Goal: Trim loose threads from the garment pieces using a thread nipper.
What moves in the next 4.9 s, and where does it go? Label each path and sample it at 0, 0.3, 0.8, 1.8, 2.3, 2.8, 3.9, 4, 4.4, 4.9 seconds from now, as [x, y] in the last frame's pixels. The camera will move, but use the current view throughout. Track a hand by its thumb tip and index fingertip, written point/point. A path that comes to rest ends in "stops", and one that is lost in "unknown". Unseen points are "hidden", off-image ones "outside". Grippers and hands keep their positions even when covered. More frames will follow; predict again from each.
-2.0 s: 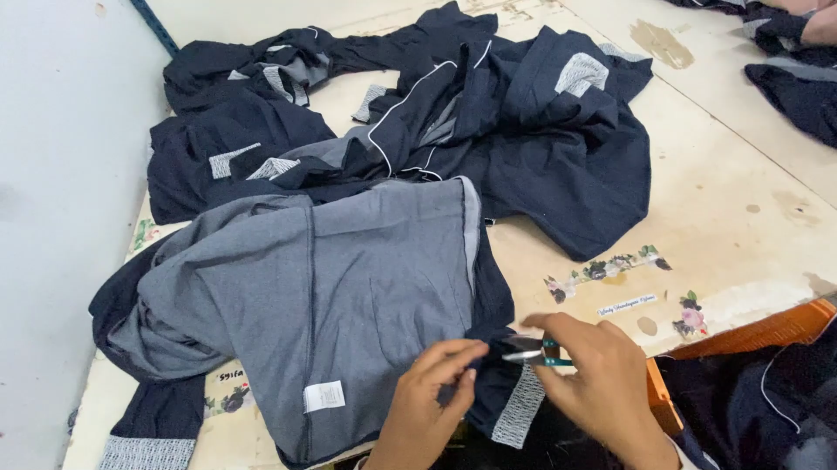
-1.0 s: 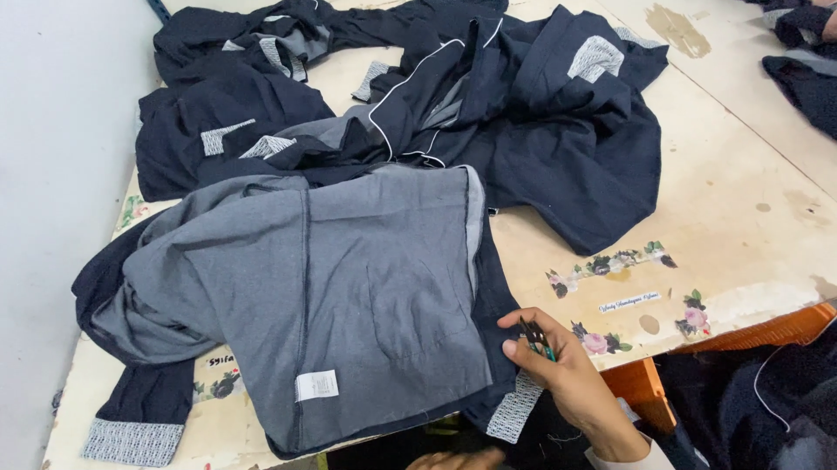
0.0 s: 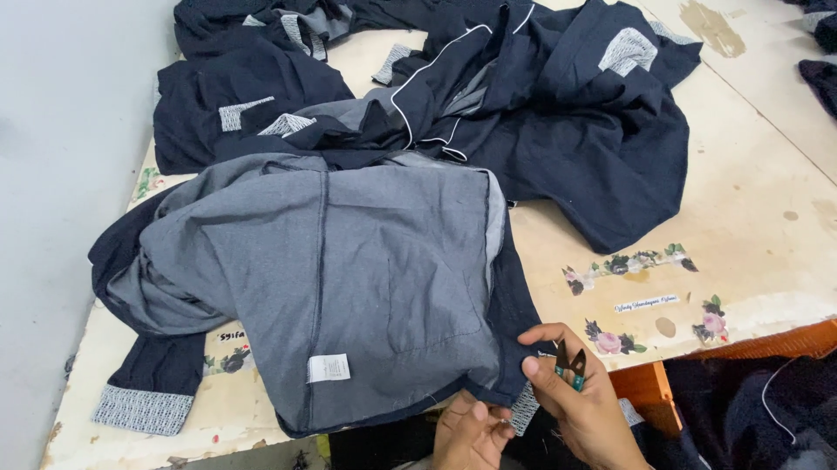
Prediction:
green-handled thread nipper: [570, 369] [554, 382] [535, 411] [529, 416] [530, 412] [553, 439] [525, 423] [524, 424] [512, 419] [520, 427]
left hand: [483, 404]/[486, 393] [496, 404]/[491, 384] [500, 419]/[484, 400] [492, 419]/[469, 400] [489, 415]/[460, 396] [482, 411]/[458, 385] [484, 423]/[439, 433] [483, 425]/[438, 429] [492, 423]/[466, 433] [488, 425]/[478, 402]
right hand: [526, 361]/[522, 344] [523, 376]/[535, 346] [522, 414]/[525, 401] [514, 422]/[523, 395] [514, 409]/[514, 403] [535, 416]/[520, 411] [500, 428]/[506, 394] [498, 425]/[503, 398] [498, 418]/[500, 410] [495, 430]/[490, 407]

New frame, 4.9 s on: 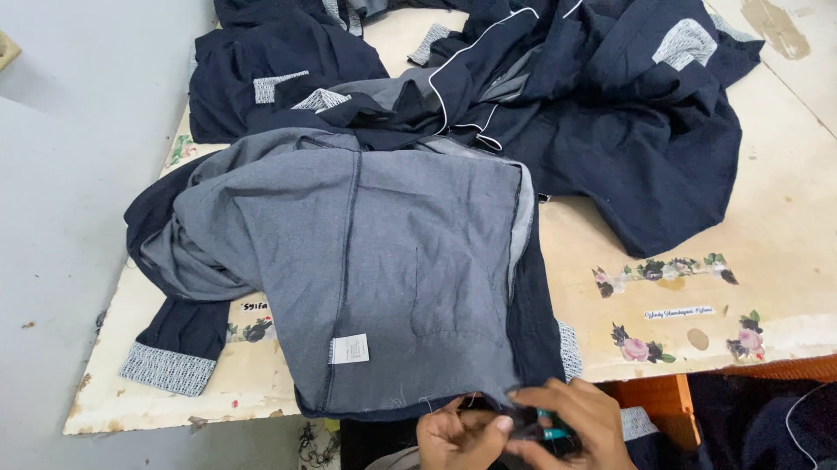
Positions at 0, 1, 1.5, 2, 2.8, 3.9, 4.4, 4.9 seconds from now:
green-handled thread nipper: [545, 426] [540, 426] [527, 421] [571, 373] [543, 338] [547, 414] [512, 360] [516, 361]
left hand: [505, 419]/[495, 396] [488, 425]/[471, 417] [488, 412]/[469, 403] [492, 352]/[482, 332] [492, 345]/[464, 319] [481, 364]/[453, 321] [485, 367]/[449, 325] [483, 374]/[466, 351]
right hand: [519, 426]/[514, 402] [509, 434]/[532, 409] [507, 424]/[512, 395] [525, 359]/[519, 321] [538, 342]/[532, 324] [533, 407]/[509, 393] [508, 365]/[507, 349] [502, 372]/[503, 353]

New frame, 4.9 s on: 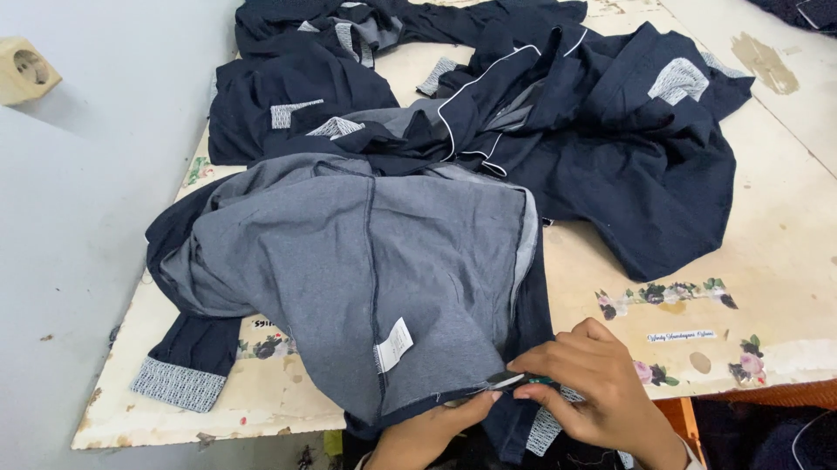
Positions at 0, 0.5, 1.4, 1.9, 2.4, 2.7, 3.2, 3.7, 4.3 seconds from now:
green-handled thread nipper: [524, 380] [513, 388] [533, 382] [533, 430] [489, 393] [496, 412] [506, 409] [487, 416] [508, 417]
left hand: [491, 395]/[474, 372] [495, 386]/[474, 392] [467, 417]/[436, 376] [472, 402]/[426, 360] [470, 400]/[451, 395] [455, 411]/[445, 370] [456, 422]/[429, 393] [463, 428]/[439, 406] [472, 432]/[457, 415]
right hand: [512, 390]/[512, 372] [504, 398]/[502, 379] [513, 389]/[507, 361] [508, 453]/[491, 416] [488, 399]/[484, 382] [490, 401]/[476, 385] [490, 417]/[492, 390] [486, 412]/[490, 399] [493, 433]/[490, 398]

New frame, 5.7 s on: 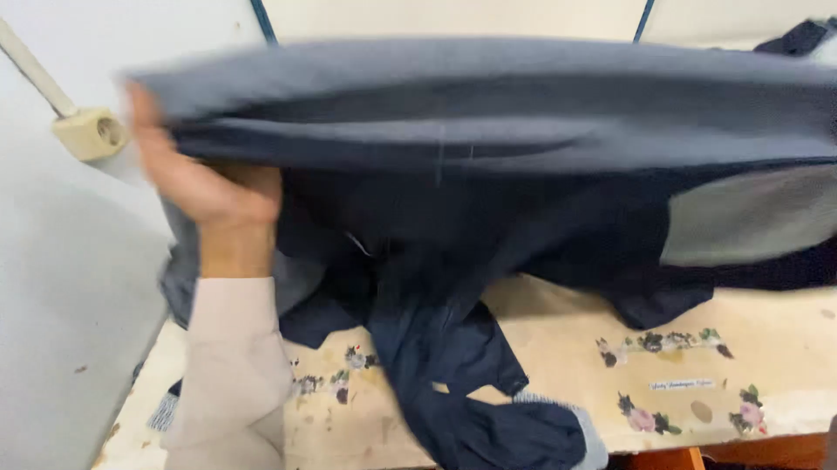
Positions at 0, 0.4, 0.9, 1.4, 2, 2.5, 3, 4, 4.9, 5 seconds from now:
inside-out navy and gray shirt: [458, 170] [471, 292] [433, 340] [443, 332] [455, 320] [441, 313] [437, 310] [469, 253] stops
green-handled thread nipper: hidden [796, 405] [578, 301] [448, 315] [509, 268] [502, 271] [510, 262] [626, 122] [544, 355] [538, 361]
left hand: [141, 108]/[180, 76] [221, 329]/[227, 306] [198, 400]/[198, 392] [371, 379]/[332, 400] [453, 270]/[447, 265] [432, 276]/[422, 287] [427, 268]/[414, 271] [346, 211]/[329, 152] [518, 397]/[525, 393] [509, 376]/[513, 393]

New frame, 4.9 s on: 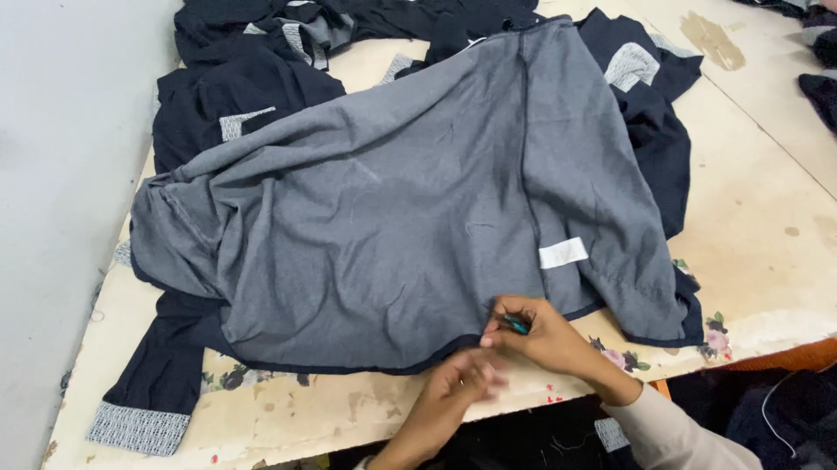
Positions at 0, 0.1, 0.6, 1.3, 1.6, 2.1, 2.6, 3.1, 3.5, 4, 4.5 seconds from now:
green-handled thread nipper: [514, 324] [508, 333] [525, 348] [512, 364] [515, 361] [521, 373] [550, 363] [520, 369] [530, 369] [545, 367] [539, 368]
left hand: [489, 372]/[496, 364] [478, 351]/[483, 366] [467, 355]/[478, 383] [470, 364]/[466, 376] [471, 369]/[463, 383] [446, 357]/[425, 361] [432, 360]/[407, 361] [435, 370]/[410, 368] [439, 370]/[414, 359] [423, 359]/[404, 372] [457, 361]/[460, 374]
right hand: [480, 340]/[497, 341] [473, 346]/[489, 349] [491, 349]/[497, 358] [490, 376]/[499, 358] [490, 369]/[498, 364] [506, 370]/[487, 354] [522, 377]/[521, 349] [496, 382]/[508, 363] [495, 374]/[508, 368] [505, 365]/[501, 350] [504, 375]/[505, 381]

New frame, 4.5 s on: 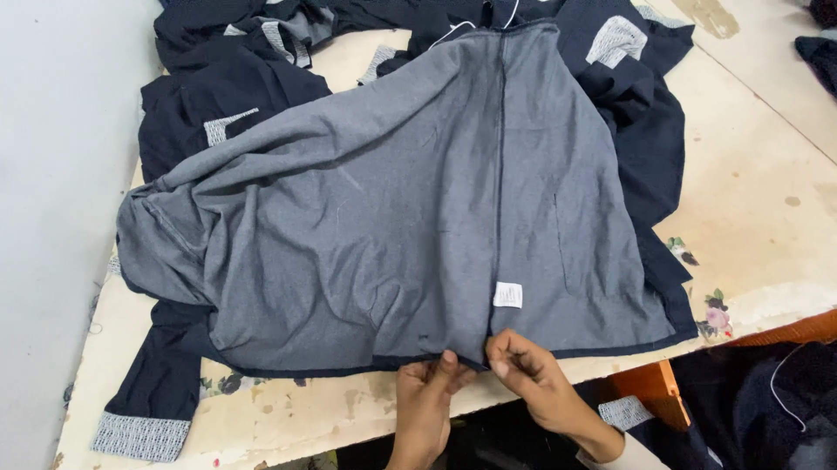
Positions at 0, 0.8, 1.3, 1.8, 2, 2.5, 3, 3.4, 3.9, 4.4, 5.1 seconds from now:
inside-out navy and gray shirt: [400, 222] [398, 223] [391, 220] [392, 227] [401, 235] [402, 240] [405, 223] [408, 217] [410, 219] [406, 216] [399, 218]
green-handled thread nipper: [531, 356] [522, 358] [519, 395] [552, 375] [711, 321] [638, 326] [509, 314] [493, 279] [521, 309] [526, 360] [533, 367]
left hand: [451, 352]/[455, 366] [424, 346]/[418, 341] [390, 334]/[389, 335] [428, 372]/[418, 329] [367, 353]/[370, 328] [332, 370]/[338, 338] [390, 341]/[385, 373] [446, 335]/[418, 310] [474, 348]/[474, 333] [479, 354]/[486, 351] [448, 353]/[447, 342]
right hand: [496, 364]/[498, 371] [498, 361]/[506, 342] [503, 378]/[493, 369] [571, 359]/[535, 335] [704, 298]/[680, 289] [612, 320]/[616, 297] [487, 318]/[497, 322] [463, 282]/[482, 293] [499, 315]/[501, 295] [503, 363]/[515, 354] [526, 371]/[506, 357]

